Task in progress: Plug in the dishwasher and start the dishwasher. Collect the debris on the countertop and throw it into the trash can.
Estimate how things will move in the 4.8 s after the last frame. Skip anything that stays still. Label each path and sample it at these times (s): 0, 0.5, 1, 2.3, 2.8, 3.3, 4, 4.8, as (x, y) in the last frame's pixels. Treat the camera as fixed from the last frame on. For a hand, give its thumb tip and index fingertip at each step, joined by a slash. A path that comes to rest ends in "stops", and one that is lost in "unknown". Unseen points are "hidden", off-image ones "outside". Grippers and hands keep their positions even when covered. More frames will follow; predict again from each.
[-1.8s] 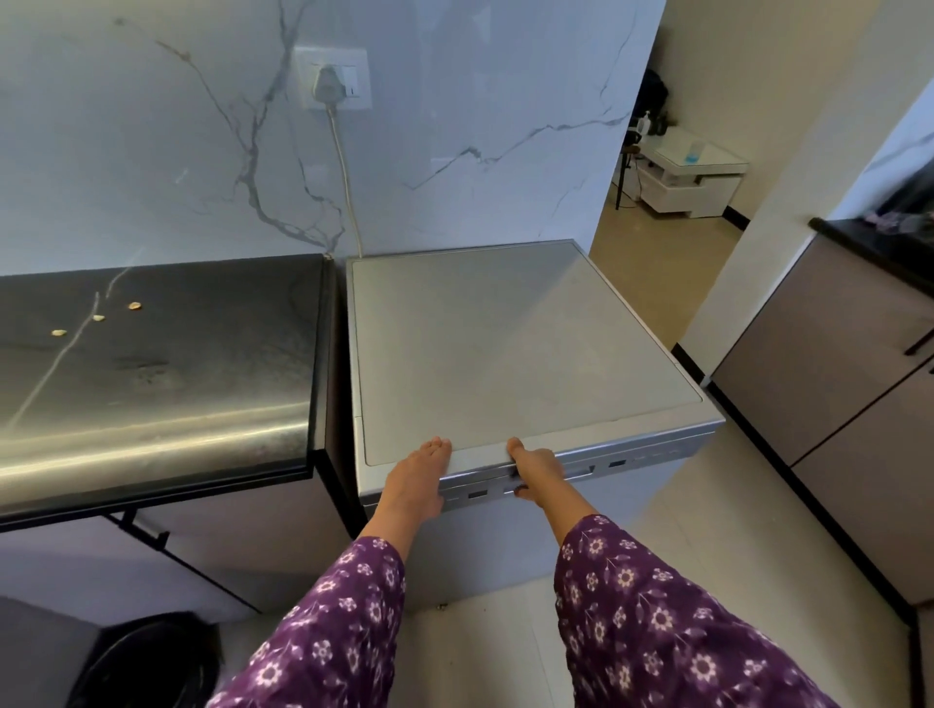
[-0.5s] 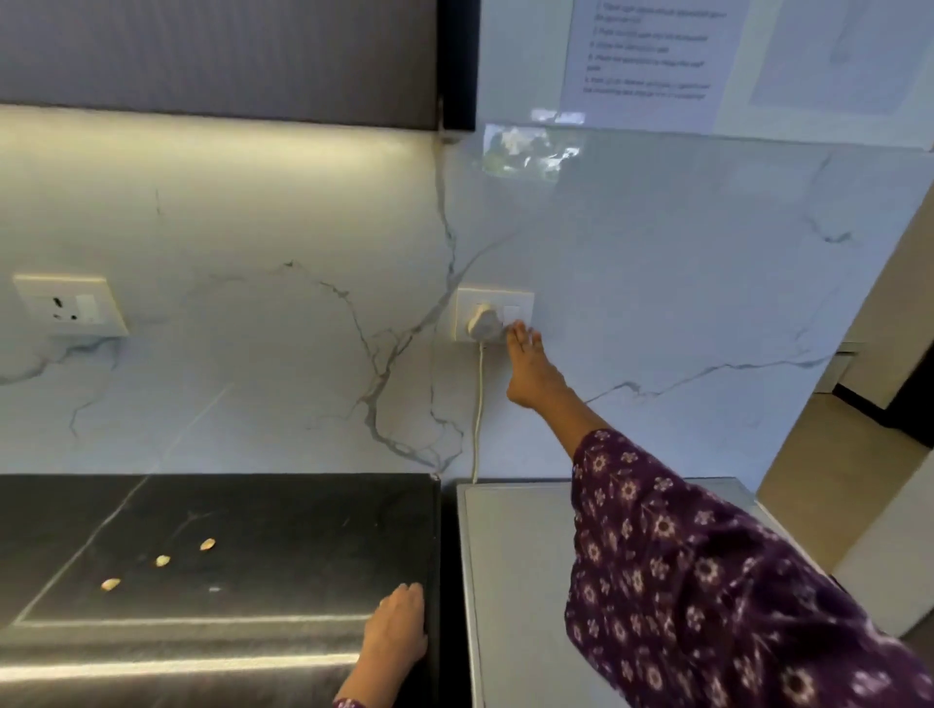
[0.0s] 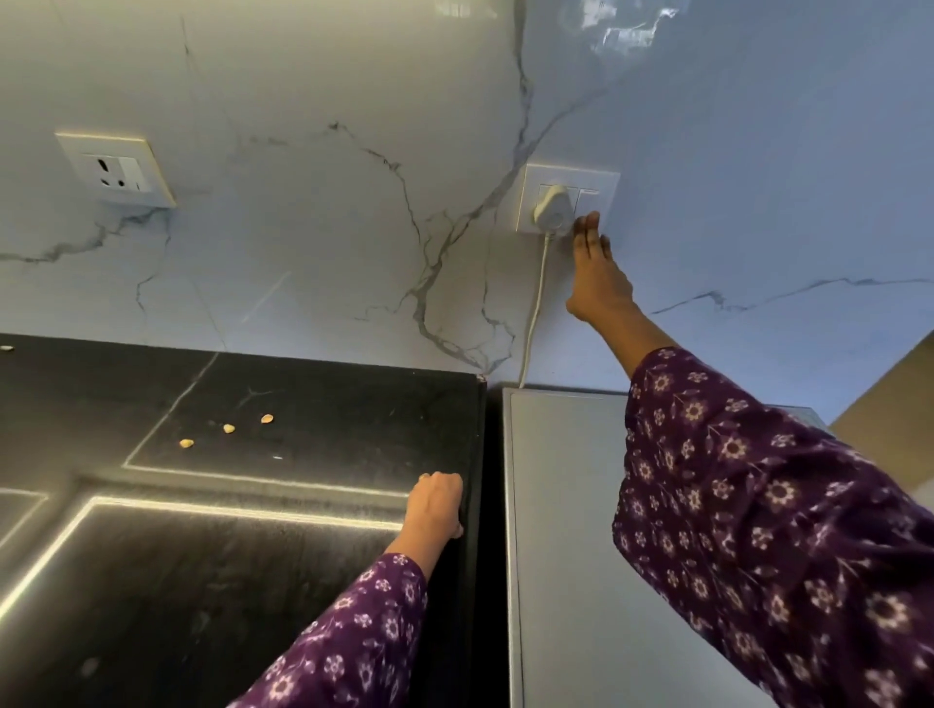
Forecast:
left hand: (452, 522)/(447, 491) (480, 638)/(462, 613) outside outside outside outside outside outside
right hand: (581, 295)/(589, 217) (594, 509)/(585, 473) outside outside outside outside outside (85, 678)/(150, 596)

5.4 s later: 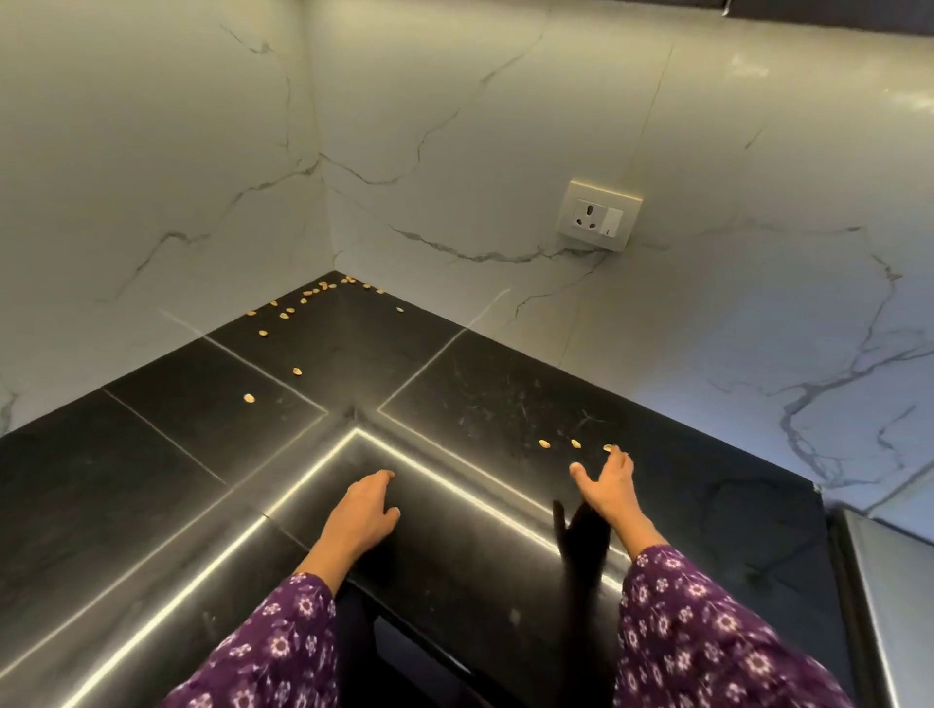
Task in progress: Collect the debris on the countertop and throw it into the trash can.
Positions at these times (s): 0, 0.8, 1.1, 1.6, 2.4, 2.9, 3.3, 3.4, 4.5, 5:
bunch of pistachio shells: (318, 290) (318, 290) (318, 290) (318, 290) (318, 290) (318, 290) (318, 290) (318, 290) (308, 297) (289, 313)
small cluster of pistachio shells: (576, 444) (450, 450) (407, 452) (390, 489) stops
left hand: (394, 506)/(387, 469) (347, 456)/(335, 432) (307, 432)/(299, 415) (266, 406)/(252, 387) (274, 400)/(256, 388) (268, 369)/(267, 384) (275, 367)/(268, 364) stops
right hand: (571, 467)/(614, 448) (393, 452)/(397, 422) (399, 414)/(410, 388) (311, 387)/(304, 366) (312, 356)/(313, 340) (333, 374)/(315, 363) (361, 316)/(360, 304) (347, 317)/(340, 305) (320, 283)/(323, 278) (291, 299)/(284, 300)

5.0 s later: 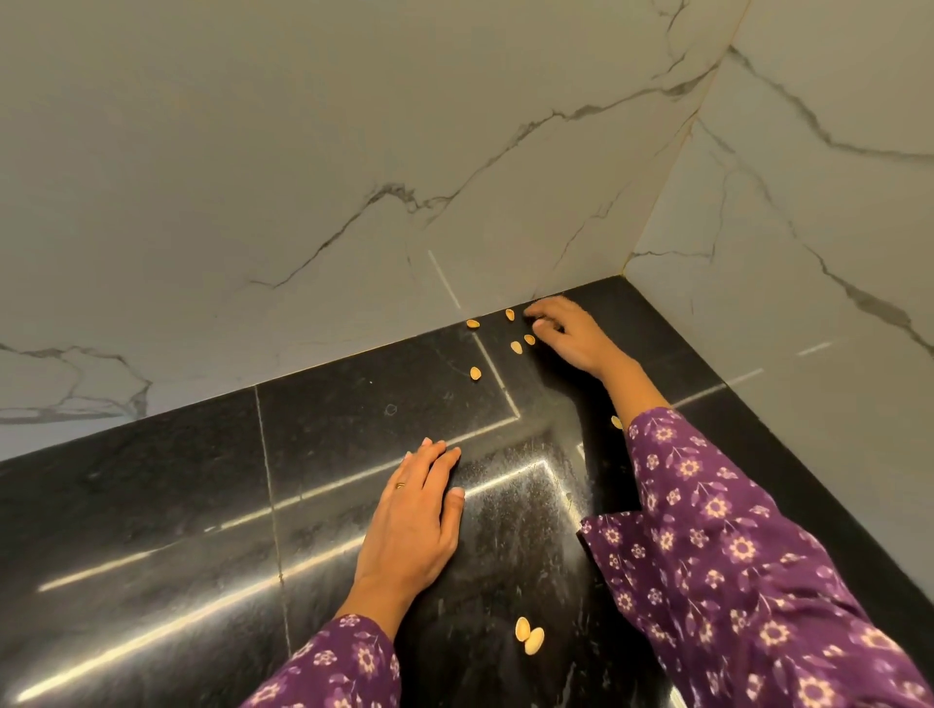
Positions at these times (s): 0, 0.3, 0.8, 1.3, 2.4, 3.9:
bunch of pistachio shells: (525, 339) (521, 346) (480, 361) (520, 632) outside hidden
left hand: (460, 485)/(458, 445) (460, 485)/(458, 443) (456, 484)/(455, 445) (453, 484)/(447, 441) (454, 512)/(457, 518) outside
right hand: (538, 323)/(527, 316) (520, 310)/(503, 311) (459, 361)/(447, 361) (505, 597)/(496, 608) outside outside

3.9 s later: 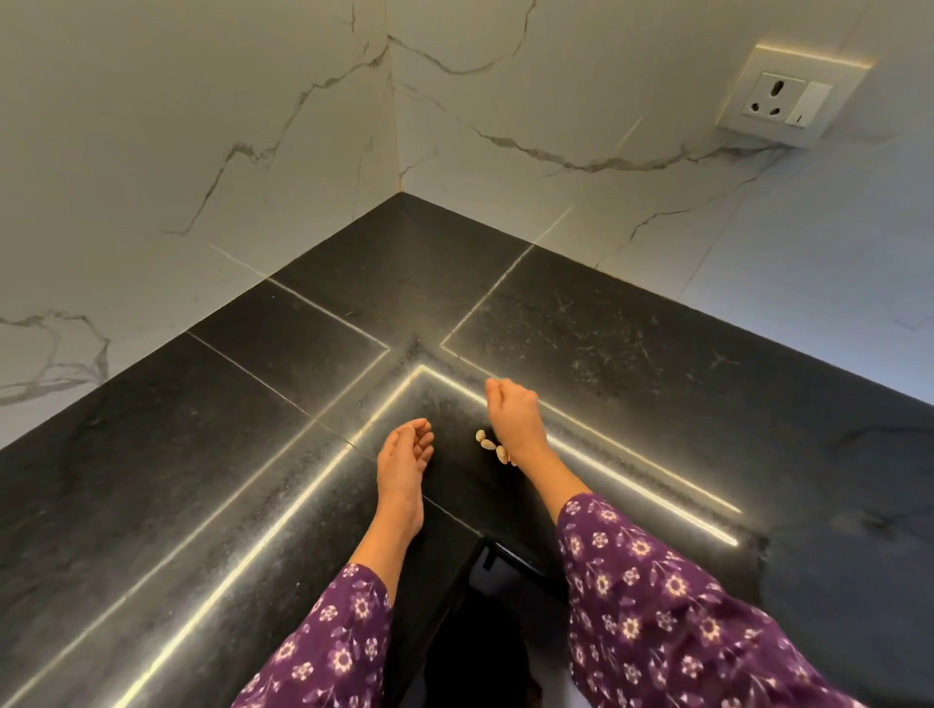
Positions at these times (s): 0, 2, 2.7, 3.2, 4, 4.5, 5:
small cluster of pistachio shells: (493, 445) (493, 445) (493, 445) (494, 466) (495, 519) (519, 533) (519, 533)
left hand: (414, 429)/(428, 422) (447, 627)/(454, 601) (434, 459)/(445, 439) (466, 529)/(497, 529) (494, 562)/(513, 561) (494, 560)/(515, 555) (503, 561)/(519, 555)
right hand: (493, 381)/(490, 408) (510, 652)/(503, 653) (528, 433)/(528, 412) (470, 470)/(457, 466) (513, 505)/(494, 499) (522, 490)/(514, 489) (493, 597)/(488, 588)

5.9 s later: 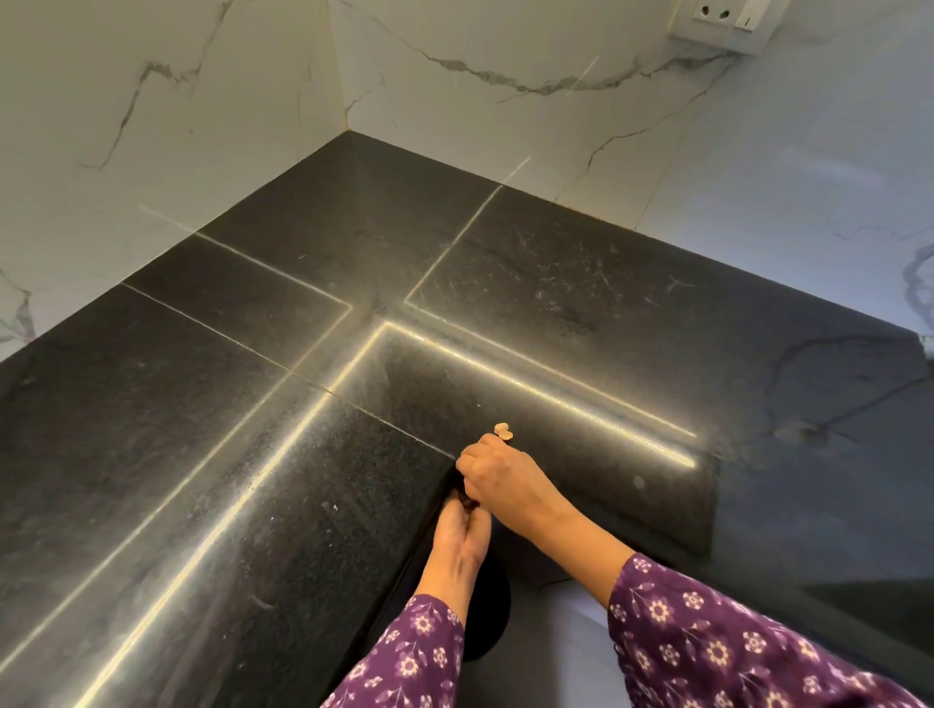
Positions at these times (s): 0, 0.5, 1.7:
small cluster of pistachio shells: (502, 431) (503, 431) (471, 611)
left hand: (470, 489)/(471, 476) (458, 482)/(460, 469) (465, 590)/(474, 583)
right hand: (470, 488)/(469, 487) (505, 433)/(493, 410) (522, 601)/(515, 592)

